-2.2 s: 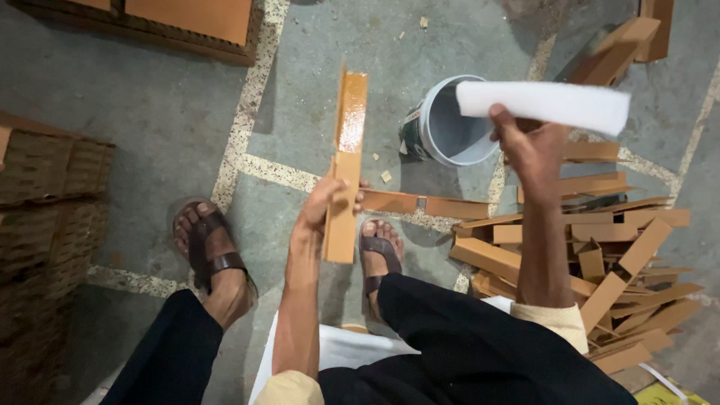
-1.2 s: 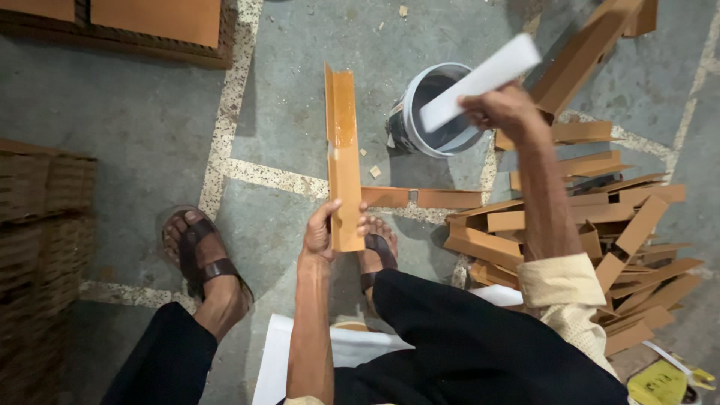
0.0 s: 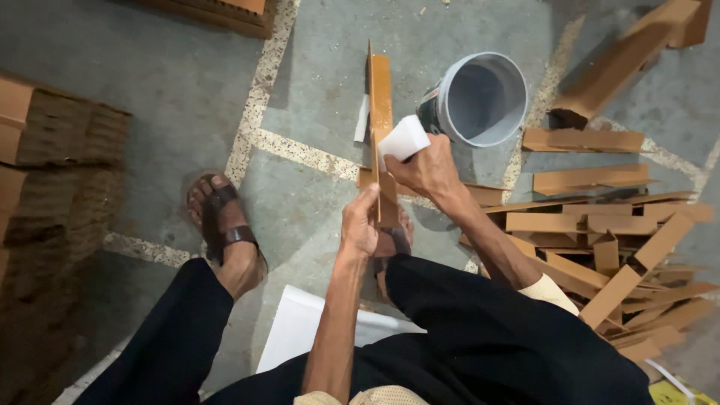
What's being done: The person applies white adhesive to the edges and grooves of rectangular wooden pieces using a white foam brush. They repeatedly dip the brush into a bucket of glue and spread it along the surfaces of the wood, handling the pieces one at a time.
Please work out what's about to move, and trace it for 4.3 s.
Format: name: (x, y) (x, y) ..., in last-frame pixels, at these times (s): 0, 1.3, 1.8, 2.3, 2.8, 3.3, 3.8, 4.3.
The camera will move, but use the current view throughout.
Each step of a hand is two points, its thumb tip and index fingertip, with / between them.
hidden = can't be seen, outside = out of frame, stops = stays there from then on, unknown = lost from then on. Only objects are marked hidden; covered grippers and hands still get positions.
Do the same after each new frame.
notched brown L-shaped angle piece: (380, 129) (371, 131) (367, 135) (361, 130) (358, 136) (361, 132) (355, 135) (369, 135)
white foam strip applicator: (401, 141) (386, 144) (384, 95) (412, 107) (381, 102) (408, 72) (370, 113) (484, 119)
left hand: (374, 188)/(388, 190) (363, 190)/(369, 185) (352, 189)/(360, 185) (344, 189)/(350, 182) (342, 190)/(347, 184) (343, 188)/(348, 182) (342, 187)/(346, 179) (345, 181)/(352, 178)
right hand: (386, 154)/(396, 144) (384, 172)/(391, 165) (384, 107)/(399, 103) (397, 129)/(394, 123) (381, 122)/(383, 117) (396, 87)/(401, 83) (374, 136)/(366, 124) (459, 123)/(461, 115)

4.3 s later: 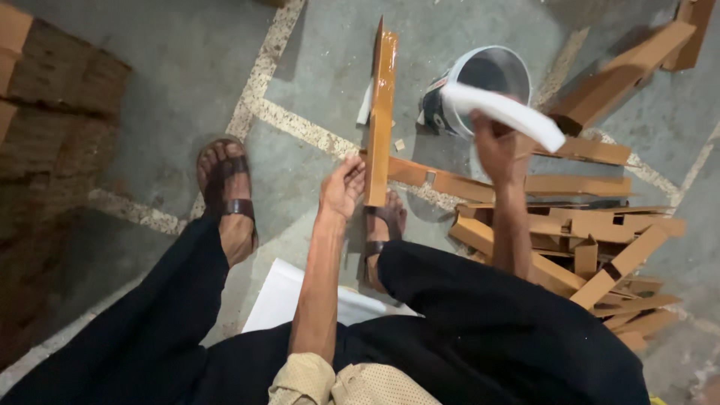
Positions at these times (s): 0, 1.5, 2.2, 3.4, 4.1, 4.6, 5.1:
notched brown L-shaped angle piece: (381, 115) (392, 75) (382, 78) (382, 79) (381, 78) stops
white foam strip applicator: (503, 110) (441, 108) (400, 63) (408, 105) (409, 123) (425, 117) (424, 140)
left hand: (351, 158)/(358, 156) (377, 153)/(381, 149) (375, 154)/(380, 155) (370, 151)/(368, 146) (366, 151)/(363, 147) stops
right hand: (477, 110)/(481, 103) (420, 127)/(420, 126) (384, 86)/(395, 92) (394, 129)/(397, 118) (396, 133)/(392, 127) (403, 124)/(403, 117) (400, 136)/(399, 128)

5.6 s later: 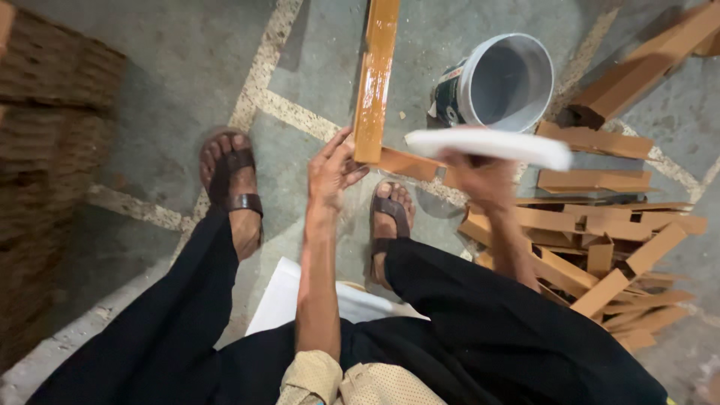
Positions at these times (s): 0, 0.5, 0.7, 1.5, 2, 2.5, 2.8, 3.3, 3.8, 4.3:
notched brown L-shaped angle piece: (377, 68) (338, 124) (317, 147) (338, 104) (339, 100) (338, 100) (338, 106) (361, 98) (362, 90) (343, 106)
white foam strip applicator: (489, 144) (564, 84) (537, 65) (576, 73) (537, 91) (396, 155) (428, 138) (412, 174) (414, 168) (416, 153)
left hand: (350, 146)/(350, 130) (263, 161)/(282, 149) (205, 160)/(221, 164) (266, 131)/(261, 90) (293, 135)/(270, 96) (325, 138)/(288, 99) (332, 140)/(295, 102) (358, 144)/(324, 91) (350, 134)/(321, 87) (335, 129)/(310, 80)
right hand: (446, 152)/(453, 136) (526, 88)/(542, 77) (514, 83)/(520, 73) (557, 87)/(553, 89) (511, 105)/(506, 87) (375, 141)/(376, 122) (395, 132)/(402, 118) (383, 156)/(403, 125) (387, 152)/(408, 115) (386, 131)/(404, 104)

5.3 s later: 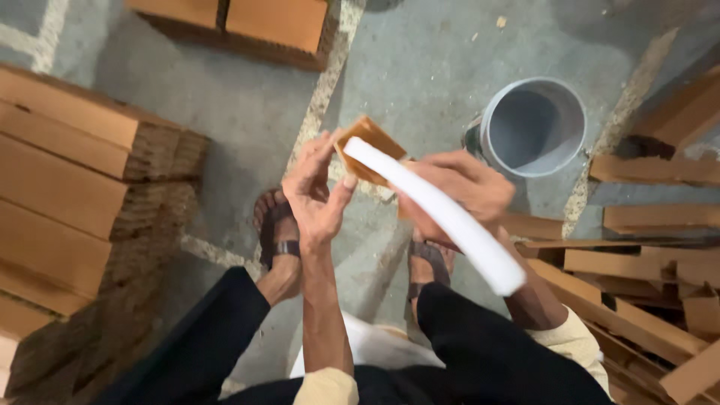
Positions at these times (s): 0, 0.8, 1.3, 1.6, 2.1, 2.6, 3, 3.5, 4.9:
notched brown L-shaped angle piece: (374, 146) (398, 113) (424, 76) (423, 73) (422, 74) (419, 74) (432, 98) (429, 104) (421, 105)
white foam strip applicator: (439, 209) (446, 157) (487, 92) (471, 141) (466, 132) (465, 126) (516, 158) (550, 122) (583, 126)
left hand: (355, 177)/(337, 138) (381, 108)/(373, 67) (407, 48)/(405, 15) (402, 36)/(403, 6) (403, 29)/(404, 4) (395, 28)/(397, 4) (383, 124)/(407, 132) (420, 177)/(415, 180) (415, 182)/(411, 184)
right hand: (406, 180)/(413, 165) (424, 138)/(427, 119) (459, 67)/(467, 50) (446, 126)/(447, 117) (443, 121)/(445, 112) (444, 113)/(444, 106) (480, 144)/(494, 140) (534, 127)/(539, 113) (568, 141)/(564, 145)

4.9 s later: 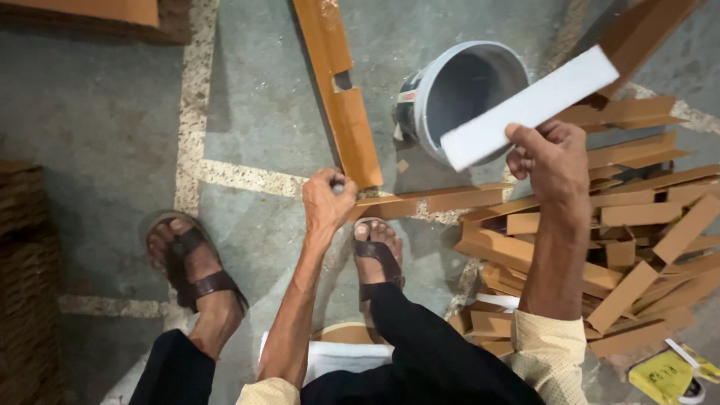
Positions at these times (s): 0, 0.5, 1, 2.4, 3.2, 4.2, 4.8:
notched brown L-shaped angle piece: (336, 81) (336, 86) (344, 91) (332, 103) (333, 103) (347, 110) (347, 110)
white foam strip applicator: (529, 108) (446, 133) (400, 136) (331, 51) (322, 54) (354, 86) (348, 99)
left hand: (348, 180)/(345, 180) (343, 185)/(344, 192) (353, 191)/(361, 175) (335, 200)/(340, 183) stops
right hand: (514, 130)/(508, 130) (418, 164)/(422, 161) (378, 148)/(384, 141) (326, 66)/(332, 57) (323, 59)/(327, 31) (358, 91)/(355, 84) (374, 115)/(376, 97)

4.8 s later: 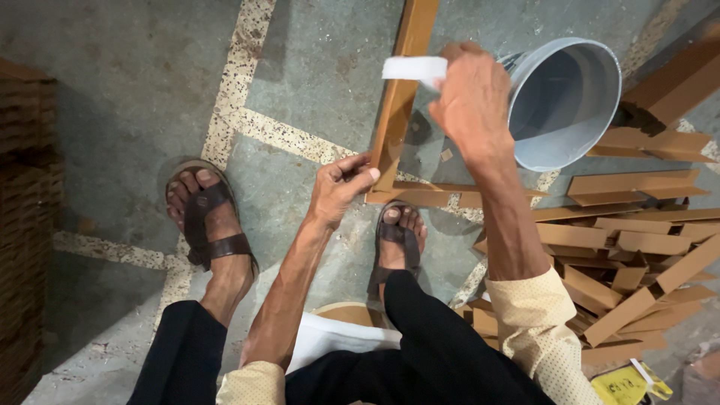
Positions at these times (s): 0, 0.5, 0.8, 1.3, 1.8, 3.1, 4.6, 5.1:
notched brown L-shaped angle piece: (402, 81) (392, 81) (396, 75) (377, 63) (375, 62) stops
white foam strip applicator: (414, 70) (431, 40) (435, 81) (490, 124) (433, 119) (420, 72) (416, 162) (427, 167)
left hand: (373, 173)/(370, 156) (367, 170)/(371, 155) (369, 168)/(373, 152) (367, 146)/(370, 132) (366, 142)/(362, 127) (364, 143)/(368, 130) (358, 149)/(356, 134) (358, 144)/(359, 130)
right hand: (438, 94)/(445, 76) (413, 70)/(413, 61) (408, 120)/(406, 108) (435, 141)/(441, 128) (399, 128)/(403, 120) (382, 91)/(393, 73) (381, 175)/(384, 163) (391, 170)/(401, 158)

